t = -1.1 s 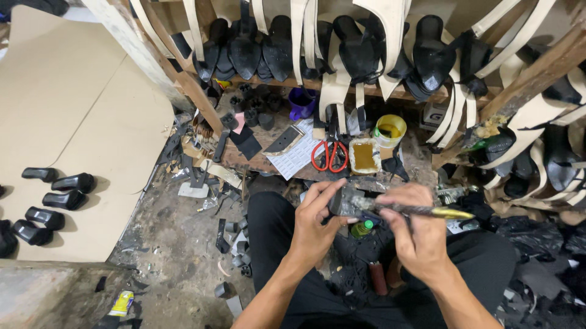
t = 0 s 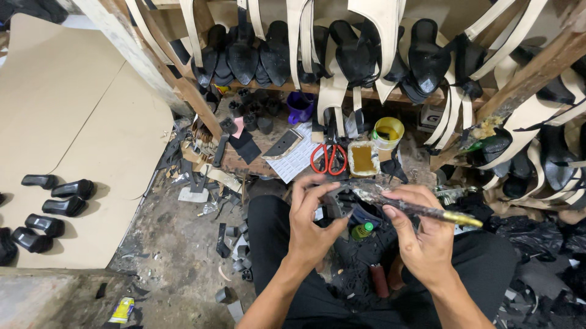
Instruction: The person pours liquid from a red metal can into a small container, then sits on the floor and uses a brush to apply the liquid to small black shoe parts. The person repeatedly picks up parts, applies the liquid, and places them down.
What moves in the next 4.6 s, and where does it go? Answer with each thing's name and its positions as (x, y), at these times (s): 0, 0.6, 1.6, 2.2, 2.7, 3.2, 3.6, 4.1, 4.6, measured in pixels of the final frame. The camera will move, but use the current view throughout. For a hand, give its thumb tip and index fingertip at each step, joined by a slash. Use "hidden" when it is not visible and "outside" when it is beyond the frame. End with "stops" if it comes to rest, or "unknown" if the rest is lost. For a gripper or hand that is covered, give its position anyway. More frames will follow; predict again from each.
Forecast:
black shoe heel block: (340, 202) (330, 196) (303, 207) (291, 207) (295, 206) (341, 217) (341, 225) (325, 210) (314, 204)
glue brush with yellow-tipped handle: (417, 209) (429, 187) (369, 162) (364, 165) stops
red-handled scissors: (329, 151) (329, 151) (329, 151) (324, 148) (329, 203) (385, 248) (379, 243) stops
left hand: (349, 215)/(336, 185) (340, 211)/(324, 179) (313, 219)/(295, 199) (301, 218)/(281, 197) (304, 218)/(282, 190) (345, 235)/(327, 198) (343, 241)/(328, 203) (326, 230)/(317, 193) (320, 225)/(303, 191)
right hand: (387, 208)/(389, 195) (404, 183)/(407, 171) (338, 174)/(335, 167) (316, 158)/(327, 140) (318, 208)/(334, 194) (366, 250)/(379, 246) (373, 250)/(384, 224) (376, 245)/(385, 237) (386, 253)/(395, 241)

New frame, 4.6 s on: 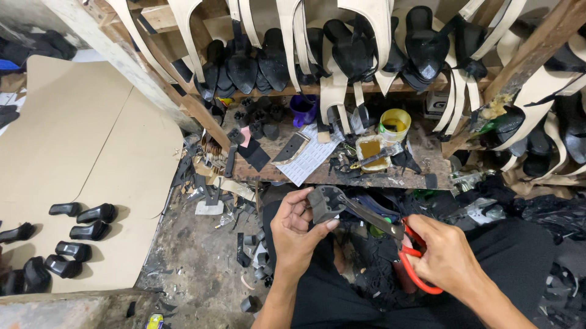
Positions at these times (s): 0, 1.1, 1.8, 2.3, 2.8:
left hand: (334, 223)/(314, 190) (330, 219)/(317, 185) (322, 214)/(321, 187) (321, 212)/(330, 191) (323, 218)/(325, 191)

